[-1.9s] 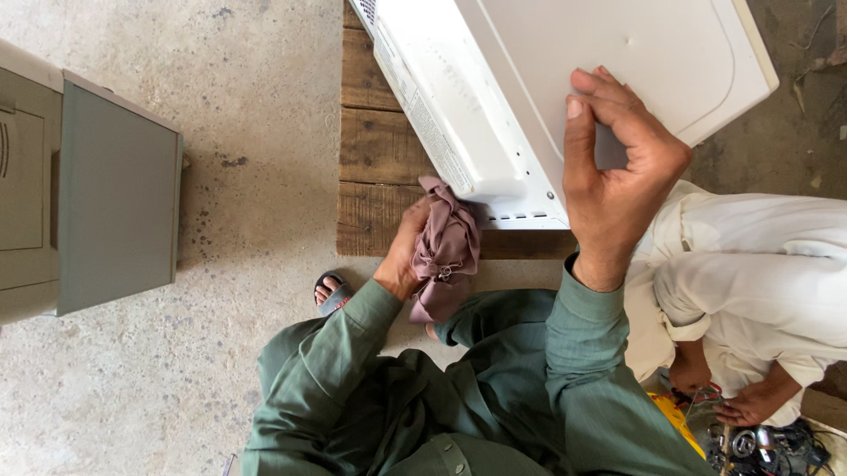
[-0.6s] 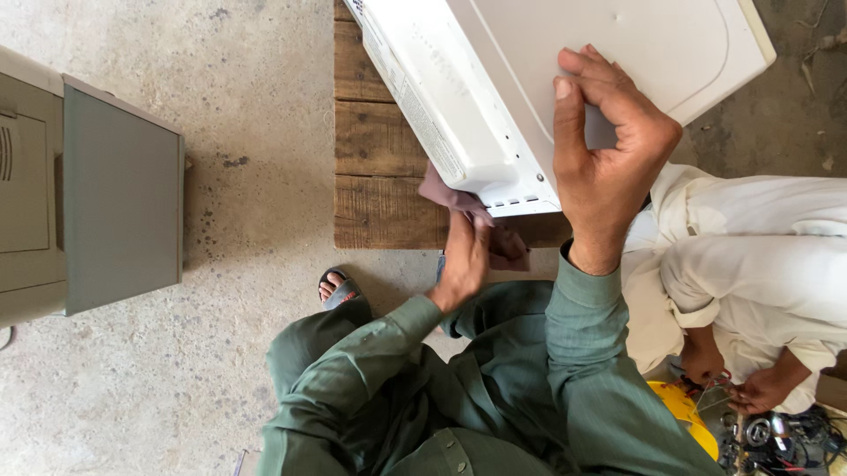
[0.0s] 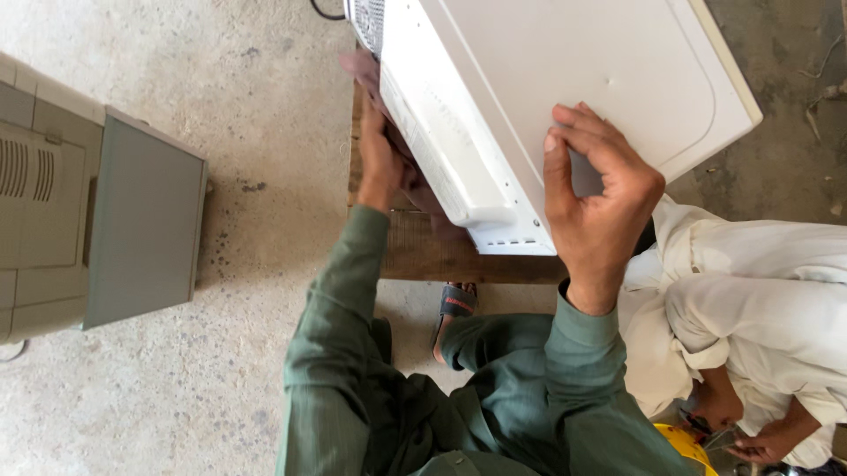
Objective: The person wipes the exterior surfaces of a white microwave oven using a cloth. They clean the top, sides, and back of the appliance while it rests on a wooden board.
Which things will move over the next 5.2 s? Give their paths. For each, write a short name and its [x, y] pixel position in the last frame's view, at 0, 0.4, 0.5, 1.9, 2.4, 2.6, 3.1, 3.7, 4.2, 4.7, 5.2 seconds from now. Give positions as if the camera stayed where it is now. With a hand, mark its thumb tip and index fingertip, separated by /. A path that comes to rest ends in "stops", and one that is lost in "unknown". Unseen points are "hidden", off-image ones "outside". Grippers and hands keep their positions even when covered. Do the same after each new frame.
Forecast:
mauve cleaning cloth: [390, 132] [380, 107] [374, 81] [410, 105] [506, 246] [477, 255] [468, 246] [461, 272] [413, 177] [435, 104] [385, 120]
left hand: [368, 100]/[368, 83] [338, 4]/outside outside [460, 46]/[416, 7] [526, 269]/[505, 242] [501, 274]/[486, 249] [487, 249]/[449, 217] [474, 266]/[465, 271] [384, 189]/[388, 144] [436, 78]/[410, 29] [364, 71]/[364, 50]
right hand: [553, 134]/[553, 128] [551, 135]/[554, 131] [551, 136]/[555, 132] [722, 179]/[647, 83] [712, 182]/[636, 92] [701, 172]/[626, 87] [655, 154]/[595, 83] [643, 151]/[586, 90] [624, 137]/[585, 89] [607, 137]/[576, 98] [578, 144]/[571, 105]

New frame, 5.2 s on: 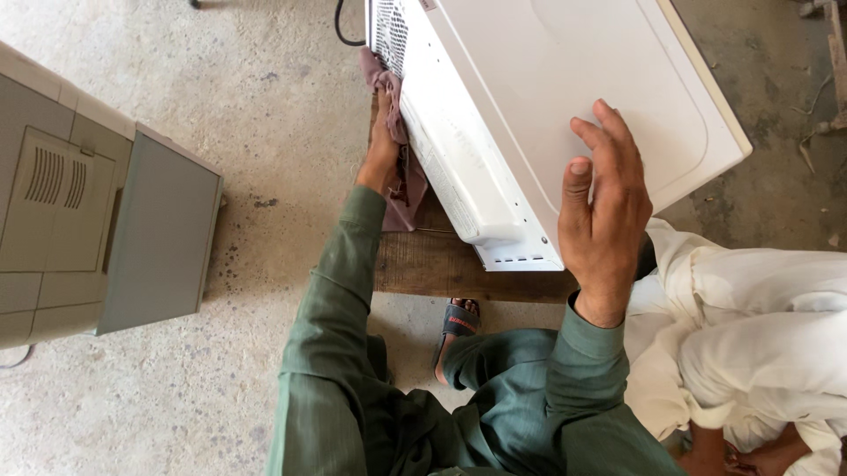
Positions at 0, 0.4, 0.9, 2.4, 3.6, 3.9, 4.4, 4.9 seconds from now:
mauve cleaning cloth: [398, 139] [424, 69] [414, 60] [321, 209] [501, 178] [435, 140] [474, 180] [428, 90]
left hand: [381, 93]/[382, 74] [408, 19]/outside outside [321, 220]/[346, 199] [434, 199]/[389, 138] [459, 237]/[417, 153] [458, 233]/[395, 146] [500, 253]/[412, 169]
right hand: [579, 159]/[574, 126] [577, 156]/[573, 125] [566, 159]/[568, 128] [424, 284]/[427, 275] [473, 219]/[494, 182] [414, 90]/[437, 67] [453, 183]/[465, 159] [423, 82]/[430, 63]

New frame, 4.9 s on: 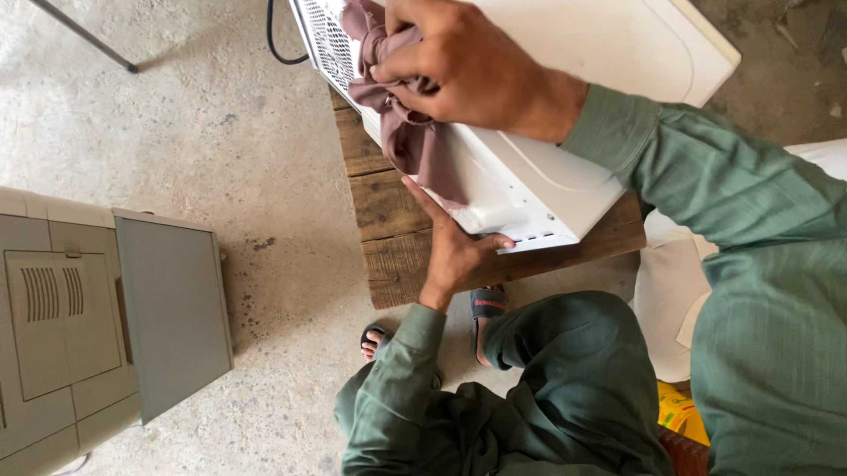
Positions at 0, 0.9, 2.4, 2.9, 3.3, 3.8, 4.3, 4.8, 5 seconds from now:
mauve cleaning cloth: [401, 106] [441, 164] [330, 61] [328, 70] [330, 112] [336, 114] [342, 111] [369, 160] [330, 159]
white microwave oven: [506, 77] [516, 71] [534, 62] stops
left hand: [514, 242]/[402, 183] [423, 192]/[448, 172] [305, 167]/[329, 135] [305, 169]/[329, 142] [309, 172]/[333, 145] [312, 172]/[336, 147] [310, 173]/[331, 147] [364, 172]/[357, 149] [331, 170]/[317, 154]
right hand: [394, 99]/[395, 78] [434, 203]/[433, 186] [330, 78]/[339, 62] [320, 82]/[337, 56] [336, 114]/[333, 82] [359, 121]/[342, 89] [353, 132]/[352, 89] [371, 203]/[373, 178] [370, 225]/[376, 198]

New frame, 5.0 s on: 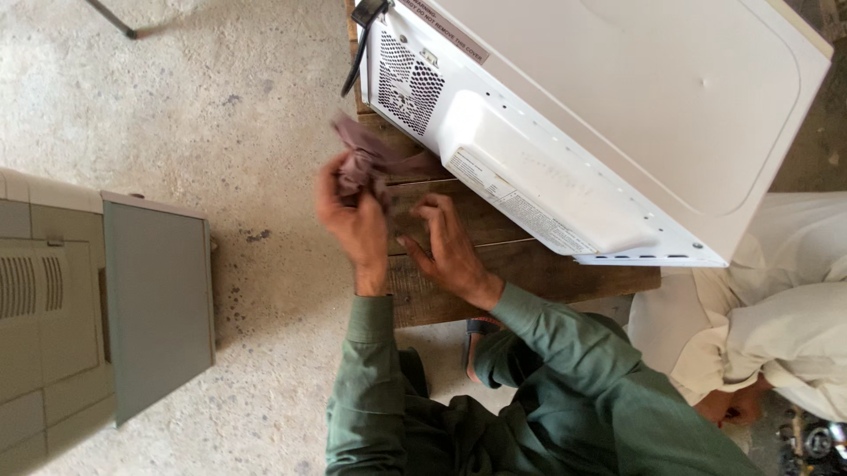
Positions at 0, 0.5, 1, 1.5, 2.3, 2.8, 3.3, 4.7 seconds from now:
mauve cleaning cloth: [368, 161] [485, 93] [430, 115] [481, 122] [474, 92] [499, 121] [423, 98] [440, 151]
left hand: [366, 173]/[356, 155] [486, 115]/[477, 65] [428, 120]/[404, 93] [482, 115]/[471, 86] [472, 95]/[456, 49] [489, 123]/[483, 79] [414, 96]/[393, 54] [402, 121]/[428, 119]
right hand: [401, 236]/[414, 209] [397, 261]/[402, 229] [404, 269]/[395, 231] [401, 272]/[395, 230] [397, 268]/[394, 227] [402, 276]/[397, 233] [397, 271]/[390, 230] [402, 264]/[411, 202]

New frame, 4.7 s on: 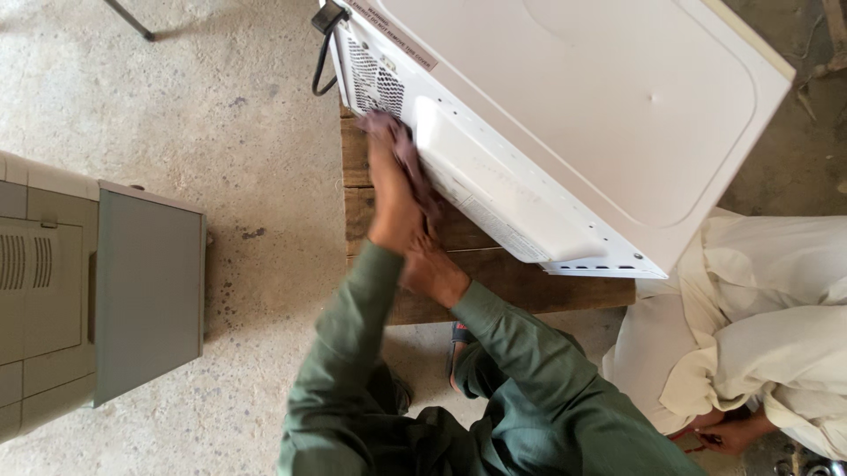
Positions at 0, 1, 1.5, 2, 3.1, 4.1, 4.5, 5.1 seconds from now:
mauve cleaning cloth: [408, 159] [455, 242] [399, 167] [393, 170] [435, 159] [439, 138] [426, 124] [408, 105]
left hand: [367, 128]/[399, 128] [450, 221]/[452, 212] [395, 163]/[378, 126] [398, 176]/[384, 147] [465, 170]/[467, 160] [431, 127]/[419, 94] [407, 107]/[389, 73] [393, 96]/[373, 47]
right hand: [369, 267]/[382, 208] [409, 281]/[406, 257] [388, 293]/[410, 225] [390, 291]/[410, 229] [389, 285]/[386, 238] [396, 292]/[399, 247] [394, 302]/[395, 249] [393, 290]/[404, 233]

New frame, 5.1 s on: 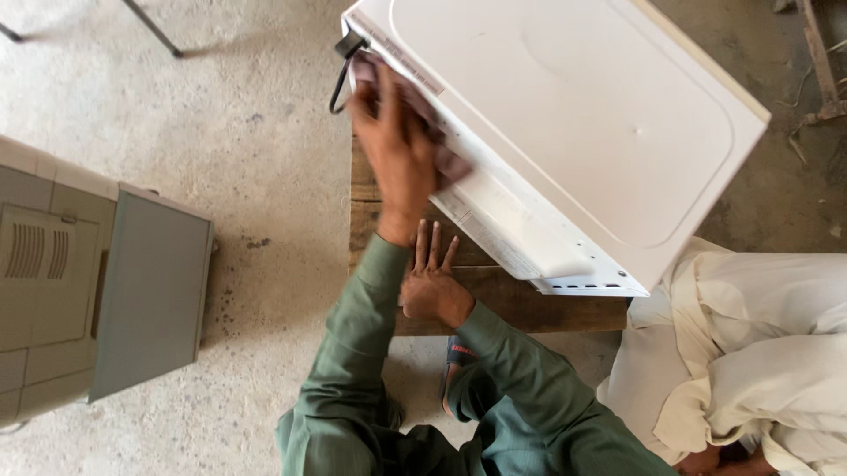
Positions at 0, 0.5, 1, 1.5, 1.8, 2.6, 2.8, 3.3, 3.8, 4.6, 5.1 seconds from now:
mauve cleaning cloth: [417, 116] [418, 114] [386, 114] [365, 102] [356, 150] [385, 186] [385, 159] [389, 157] [392, 186] [404, 187] [413, 198]
white microwave oven: [545, 132] [545, 132] [545, 132] [545, 132] [545, 132] [545, 132] [545, 132] [549, 130] [556, 151] stops
left hand: [403, 107]/[388, 62] [409, 113]/[396, 63] [358, 46]/[344, 37] [356, 49]/[356, 55] [342, 110]/[347, 103] [361, 141]/[356, 140] [357, 103]/[335, 79] [351, 67]/[359, 62] [383, 163]/[363, 147] [399, 174]/[400, 164] [420, 206]/[423, 191]
right hand: [393, 295]/[407, 241] [393, 292]/[412, 240] [387, 293]/[413, 234] [388, 295]/[415, 235] [387, 295]/[413, 235] [389, 298]/[410, 235] [408, 298]/[421, 246] [594, 194]/[628, 152] [592, 195]/[648, 154] [498, 197]/[555, 129] [496, 200]/[553, 130]

